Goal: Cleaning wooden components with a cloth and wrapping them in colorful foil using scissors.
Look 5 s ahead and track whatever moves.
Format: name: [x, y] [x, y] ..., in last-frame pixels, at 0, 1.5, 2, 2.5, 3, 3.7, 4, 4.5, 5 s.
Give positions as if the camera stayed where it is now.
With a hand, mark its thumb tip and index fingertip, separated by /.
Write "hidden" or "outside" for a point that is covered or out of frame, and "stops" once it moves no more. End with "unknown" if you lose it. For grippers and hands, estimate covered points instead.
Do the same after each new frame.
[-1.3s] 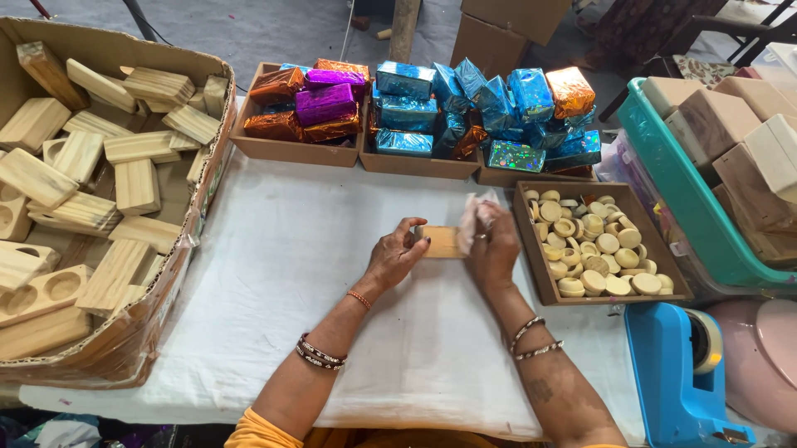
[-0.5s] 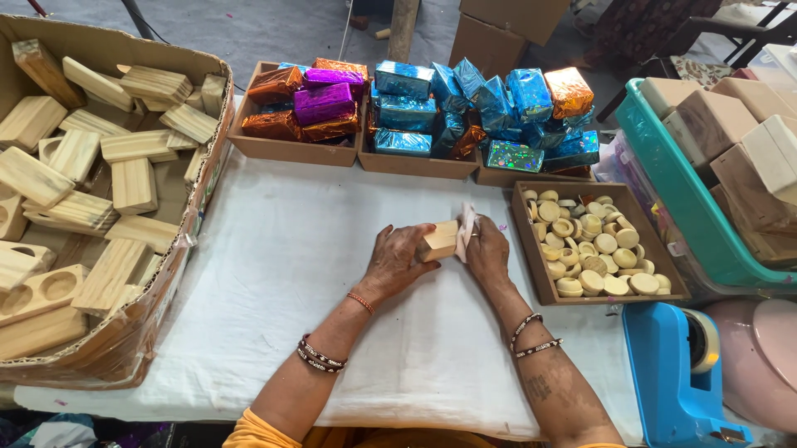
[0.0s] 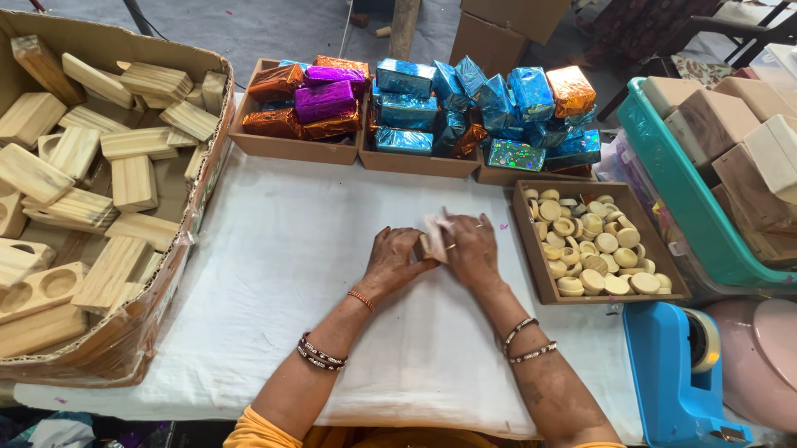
wooden box with swivel lid: [427, 245] [437, 240] [435, 247] [441, 249] [428, 249] [455, 241] [439, 246] [459, 239] [442, 243]
pale pink cloth: [436, 235] [464, 233] [459, 227] [458, 227] [433, 229] [405, 251] [449, 225] [412, 251] [477, 217]
left hand: [435, 264]/[425, 240] [437, 254]/[425, 233] [437, 268]/[426, 227] [439, 273]/[432, 229] [428, 240]/[425, 237] [426, 261]/[424, 247] [436, 263]/[428, 241] [427, 261]/[425, 251] [436, 261]/[428, 237]
right hand: [444, 237]/[443, 222] [466, 224]/[466, 217] [465, 228]/[465, 215] [467, 223]/[469, 224] [440, 241]/[436, 225] [420, 254]/[418, 231] [458, 229]/[456, 224] [422, 253]/[422, 229] [482, 218]/[485, 216]

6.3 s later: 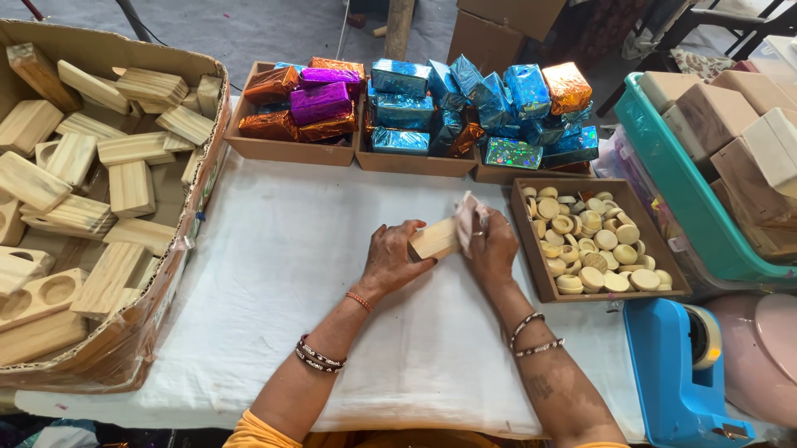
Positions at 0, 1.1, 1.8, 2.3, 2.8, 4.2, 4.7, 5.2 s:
wooden box with swivel lid: [436, 240] [434, 241] [433, 240] [419, 242] [430, 234] [445, 236] [442, 232] [436, 240]
pale pink cloth: [468, 219] [453, 231] [455, 232] [429, 247] [469, 227] [505, 229] stops
left hand: [434, 264]/[424, 226] [433, 254]/[425, 231] [432, 259]/[423, 235] [417, 241]/[417, 230] [427, 246]/[409, 211] [441, 264]/[433, 208] [437, 257]/[426, 210] [433, 263]/[424, 213]
right hand: [471, 223]/[471, 213] [459, 224]/[458, 211] [461, 227]/[459, 213] [435, 239]/[431, 221] [466, 224]/[477, 195] [449, 223]/[470, 205] [482, 209]/[515, 185] [546, 230]/[562, 215]

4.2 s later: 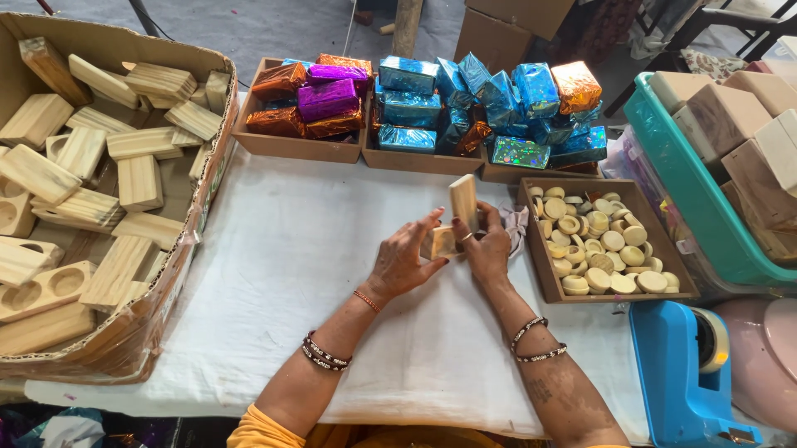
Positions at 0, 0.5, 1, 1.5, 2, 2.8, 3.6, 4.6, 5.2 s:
small round wooden cap: hidden hidden hidden hidden hidden hidden hidden [582, 220] [433, 247]
right hand: [453, 221]/[474, 203] [487, 207]/[520, 183] [550, 229]/[567, 215] [546, 236]/[569, 209] [555, 233]/[571, 218] [469, 235]/[471, 218] [457, 242]/[461, 232] [575, 232]/[574, 218] [450, 259]/[437, 240]

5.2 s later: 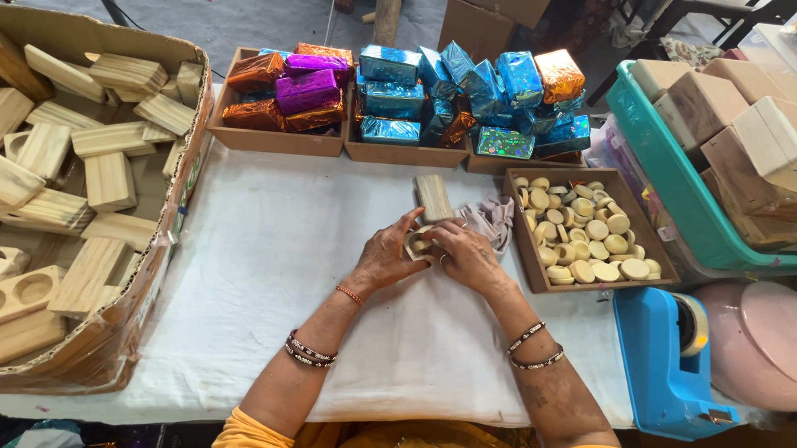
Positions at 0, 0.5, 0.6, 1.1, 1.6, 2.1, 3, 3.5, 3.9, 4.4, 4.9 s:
wooden box with swivel lid: [427, 233] [433, 236] [433, 235] [433, 237] [433, 235] [435, 235] [434, 234] [388, 189] [416, 198] [438, 242] [434, 242]
small round wooden cap: [421, 244] [559, 189] hidden hidden hidden hidden hidden hidden hidden hidden hidden
small round wooden cap: hidden hidden hidden hidden hidden hidden [559, 199] [472, 224] [484, 221] [458, 235] [448, 240]
left hand: [428, 267]/[423, 206] [427, 265]/[422, 206] [428, 265]/[423, 206] [430, 266]/[423, 206] [431, 265]/[422, 208] [431, 252]/[425, 211] [426, 264]/[423, 213] [361, 198]/[383, 197] [401, 220]/[388, 189] [425, 271]/[426, 214] [429, 271]/[426, 215]
right hand: [439, 255]/[425, 237] [549, 204]/[567, 193] [566, 222]/[577, 217] [544, 215]/[550, 200] [545, 215]/[546, 208] [537, 203]/[535, 181] [554, 195]/[558, 190] [479, 228]/[480, 222] [493, 222]/[492, 214] [468, 234]/[468, 224] [450, 242]/[452, 238]

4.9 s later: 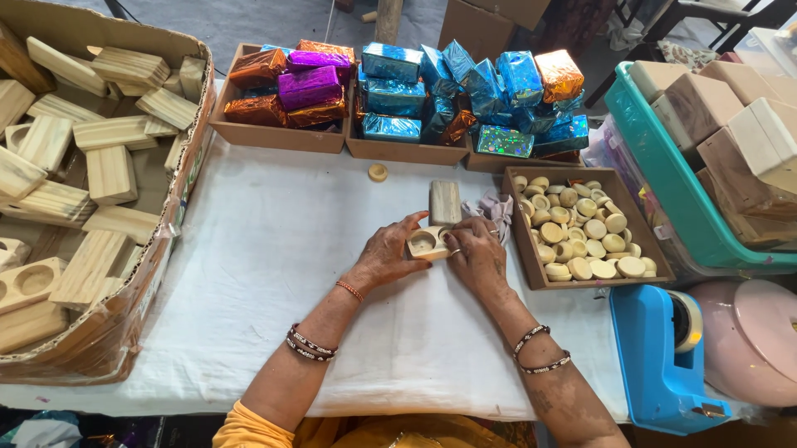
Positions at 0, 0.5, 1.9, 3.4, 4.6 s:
wooden box with swivel lid: [433, 239] [429, 242] [437, 242] [435, 241] [409, 229]
small round wooden cap: [377, 172] [377, 172] [424, 244] hidden hidden
left hand: [428, 267]/[426, 212] [398, 222]/[395, 206] [424, 257]/[421, 241] [438, 257]/[419, 237] [433, 263]/[430, 263]
right hand: [449, 238]/[451, 235] [449, 238]/[454, 234] [456, 237]/[462, 229] [432, 263]/[453, 217] [401, 311]/[406, 295]

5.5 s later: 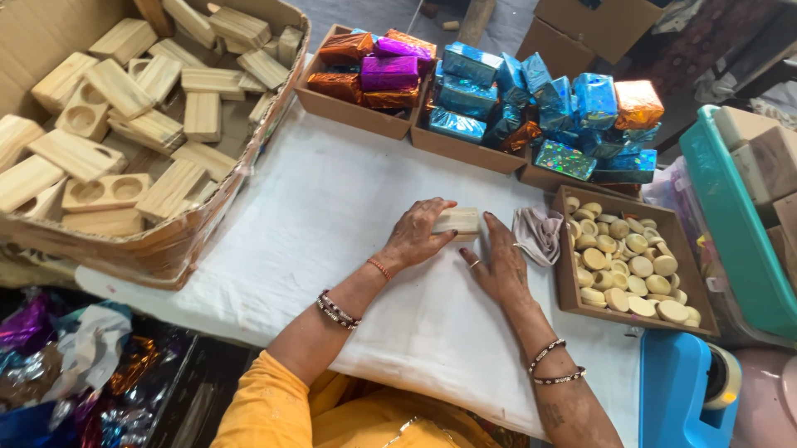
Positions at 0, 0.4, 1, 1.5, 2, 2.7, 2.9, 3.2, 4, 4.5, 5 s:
wooden box with swivel lid: [456, 223] [455, 226] [433, 241] stops
blue foil sheet: hidden [21, 438] [21, 438] [21, 438] [21, 438] [135, 344] [167, 331] [156, 324] [4, 359] hidden hidden
shiny silver-gold foil sheet: hidden hidden hidden hidden hidden hidden hidden hidden hidden outside [10, 374]
left hand: [452, 235]/[452, 206] [449, 235]/[444, 198] [100, 301]/[81, 290] [11, 436]/[6, 400] outside [143, 373]/[143, 365] [176, 352]/[180, 331] [168, 340]/[172, 339] [14, 376]/[14, 391] outside [104, 386]/[41, 377]
right hand: [464, 252]/[489, 214] [477, 248]/[494, 218] [480, 244]/[488, 229] [482, 242]/[488, 229] [483, 242]/[489, 229] [425, 254]/[421, 250] [335, 311]/[323, 300] [305, 331]/[287, 305] [327, 315]/[317, 290] [334, 313]/[323, 291] [334, 313]/[323, 291]

